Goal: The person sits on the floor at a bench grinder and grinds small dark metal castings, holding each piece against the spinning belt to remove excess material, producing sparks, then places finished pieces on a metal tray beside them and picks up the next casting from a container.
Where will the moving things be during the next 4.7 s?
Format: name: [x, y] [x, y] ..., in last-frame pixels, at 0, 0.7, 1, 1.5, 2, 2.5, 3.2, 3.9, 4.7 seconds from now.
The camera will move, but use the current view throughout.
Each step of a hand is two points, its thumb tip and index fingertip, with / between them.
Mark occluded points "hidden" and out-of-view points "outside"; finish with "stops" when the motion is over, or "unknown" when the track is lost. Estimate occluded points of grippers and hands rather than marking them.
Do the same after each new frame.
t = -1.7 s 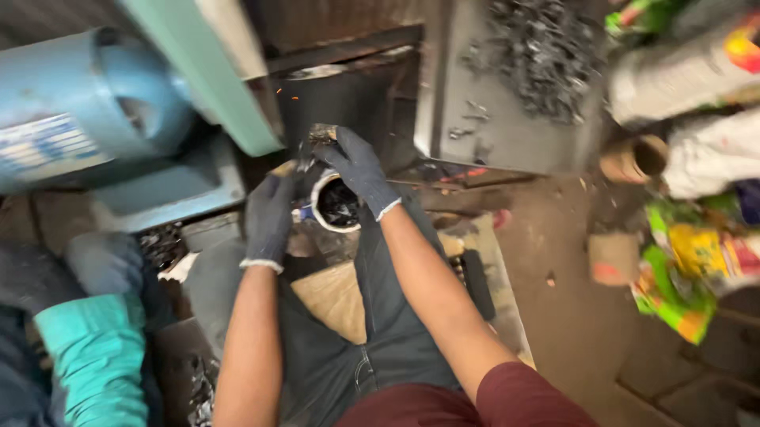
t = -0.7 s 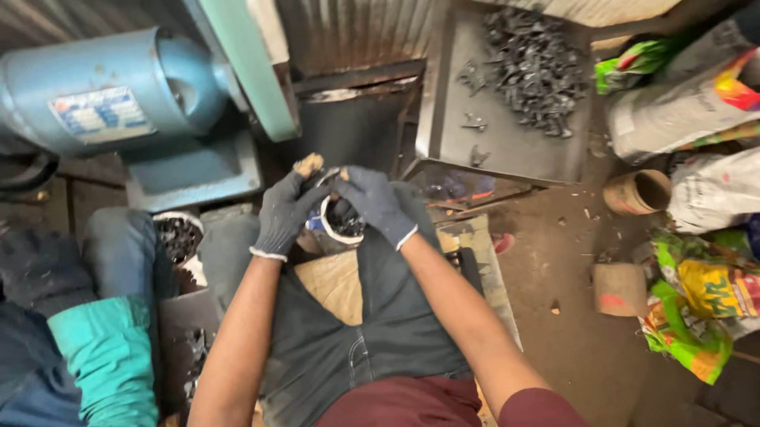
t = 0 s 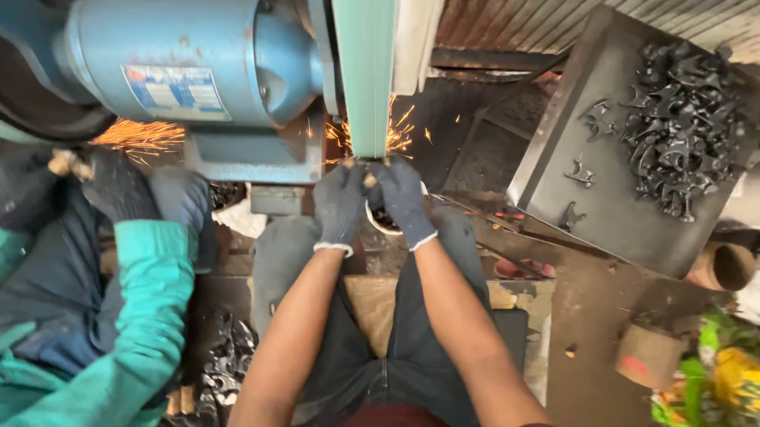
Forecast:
dark metal fork casting: [369, 164] [390, 183] [370, 159] [386, 160] [390, 183] [370, 160] [384, 159] [391, 206] [377, 167]
left hand: [357, 165]/[353, 172] [383, 180]/[372, 182] [364, 163]/[371, 165] [382, 160]/[379, 170] [378, 190]/[376, 174] [362, 166]/[354, 174] [384, 163]/[380, 172] [385, 190]/[383, 194] [367, 170]/[370, 178]
right hand: [375, 166]/[370, 165] [396, 186]/[394, 178] [382, 165]/[379, 165] [395, 165]/[393, 170] [394, 181]/[389, 175] [377, 165]/[376, 163] [400, 152]/[397, 150] [385, 210]/[382, 177] [376, 182]/[367, 165]

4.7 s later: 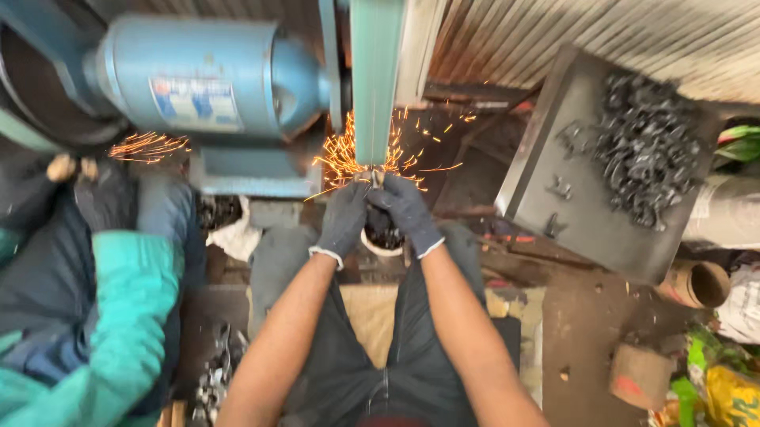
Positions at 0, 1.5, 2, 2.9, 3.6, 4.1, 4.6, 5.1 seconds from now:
dark metal fork casting: [375, 179] [382, 183] [405, 159] hidden hidden hidden hidden hidden
dark metal fork casting: [559, 187] [559, 187] [559, 187] [563, 174] [383, 194] [372, 178] [394, 195] [371, 175]
left hand: [364, 185]/[366, 194] [370, 185]/[368, 192] [385, 184]/[382, 187] [410, 222]/[400, 217] [376, 198]/[361, 199] [359, 178]/[356, 192] [389, 197]/[373, 203] [368, 179]/[370, 193]
right hand: [373, 195]/[365, 181] [372, 200]/[372, 176] [397, 167]/[401, 152] [551, 182]/[561, 178] [389, 199]/[385, 197] [373, 182]/[372, 189] [403, 197]/[407, 182] [382, 183]/[381, 179]

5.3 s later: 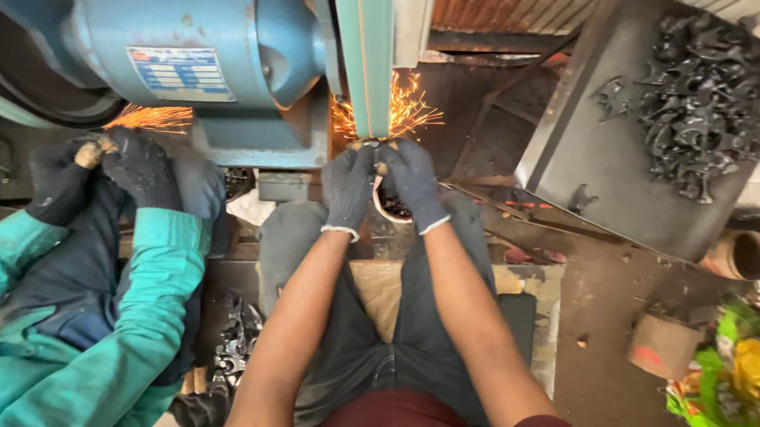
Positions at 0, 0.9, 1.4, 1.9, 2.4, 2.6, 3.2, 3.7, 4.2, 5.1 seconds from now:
dark metal fork casting: [374, 144] [398, 166] [372, 160] [374, 142] [390, 145] [404, 144] [394, 204] [378, 147] [386, 164] [382, 152]
left hand: [369, 147]/[372, 161] [380, 164]/[376, 160] [369, 157]/[362, 166] [372, 151]/[366, 157] [389, 144]/[385, 156] [400, 145]/[397, 153] [391, 179]/[392, 178] [368, 156]/[376, 165] [380, 163]/[376, 173] [373, 152]/[379, 163]
right hand: [385, 152]/[383, 153] [396, 163]/[391, 160] [383, 165]/[382, 169] [389, 146]/[390, 149] [406, 138]/[401, 135] [417, 138]/[413, 139] [390, 198]/[388, 163] [373, 161]/[367, 148] [386, 176]/[382, 148] [379, 164]/[371, 151]

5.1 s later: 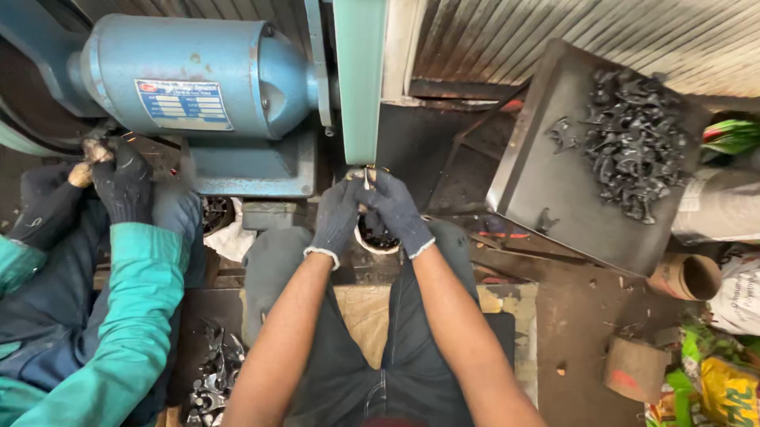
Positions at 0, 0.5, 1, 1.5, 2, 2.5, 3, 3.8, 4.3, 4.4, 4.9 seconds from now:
dark metal fork casting: [367, 179] [373, 185] [393, 147] hidden hidden hidden hidden hidden hidden hidden hidden
dark metal fork casting: [545, 221] [545, 221] [545, 221] [545, 221] [489, 187] [394, 209] [346, 177] [371, 180] [397, 178] [392, 186] [359, 171]
left hand: [356, 182]/[362, 192] [362, 189]/[361, 196] [382, 185]/[383, 189] [382, 214]/[374, 209] [413, 234]/[417, 221] [385, 212]/[376, 196] [341, 176]/[334, 188] [362, 183]/[352, 193] [385, 183]/[375, 189] [383, 191]/[367, 200] [353, 176]/[354, 187]
right hand: [362, 193]/[354, 181] [371, 198]/[367, 175] [390, 155]/[389, 143] [505, 187]/[520, 179] [475, 194]/[484, 181] [396, 208]/[391, 203] [353, 182]/[352, 190] [375, 189]/[372, 181] [403, 185]/[404, 173] [397, 192]/[398, 179] [369, 178]/[368, 182]

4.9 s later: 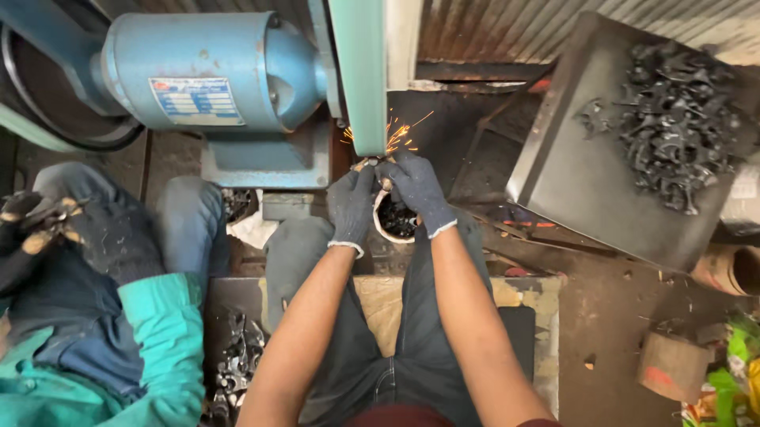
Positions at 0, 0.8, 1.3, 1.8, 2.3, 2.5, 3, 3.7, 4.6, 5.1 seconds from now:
dark metal fork casting: [374, 161] [384, 168] [370, 171] [384, 165] [400, 159] [398, 173] [395, 194] [384, 172] [390, 184] [384, 173]
left hand: [369, 167]/[369, 178] [380, 180]/[374, 178] [369, 175]/[362, 182] [382, 174]/[375, 180] [395, 165]/[392, 174] [389, 173]/[385, 175] [384, 197]/[392, 199] [373, 181]/[377, 180] [378, 181]/[381, 191] [375, 177]/[378, 180]
right hand: [385, 168]/[385, 171] [395, 174]/[389, 175] [385, 176]/[385, 175] [399, 166]/[395, 168] [413, 159]/[408, 161] [399, 185]/[404, 161] [390, 220]/[383, 183] [379, 188]/[371, 171] [380, 200]/[373, 175] [377, 188]/[375, 169]

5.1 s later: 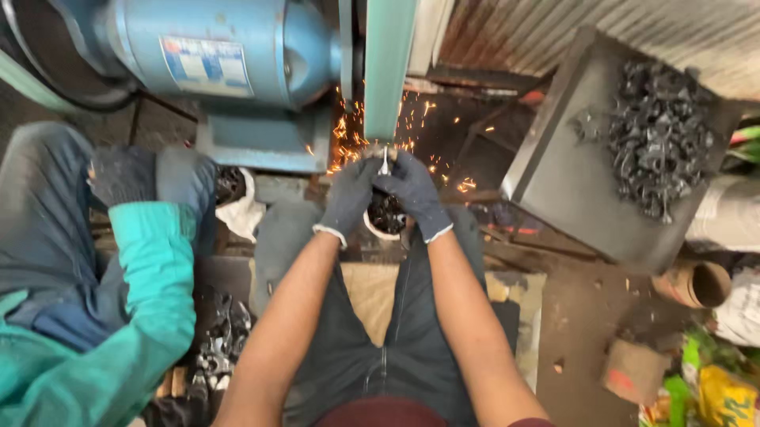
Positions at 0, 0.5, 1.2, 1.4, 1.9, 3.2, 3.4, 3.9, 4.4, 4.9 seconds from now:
dark metal fork casting: [385, 163] [414, 138] hidden hidden hidden hidden hidden hidden hidden hidden
dark metal fork casting: [585, 125] [585, 125] [585, 125] [579, 132] [509, 170] [364, 160] [386, 156] [381, 151] [410, 169] [383, 153]
left hand: [375, 165]/[376, 170] [392, 165]/[392, 167] [404, 212]/[395, 203] [410, 216]/[398, 210] [408, 224]/[411, 203] [356, 162]/[354, 174] [385, 159]/[385, 168] [372, 159]/[370, 163] [401, 174]/[387, 179] [379, 158]/[381, 167]
right hand: [377, 176]/[376, 158] [408, 141]/[411, 129] [565, 126]/[589, 110] [558, 143]/[573, 132] [487, 191]/[503, 172] [374, 168]/[370, 168] [401, 162]/[397, 157] [390, 161]/[383, 157] [417, 173]/[419, 159] [393, 163]/[393, 160]

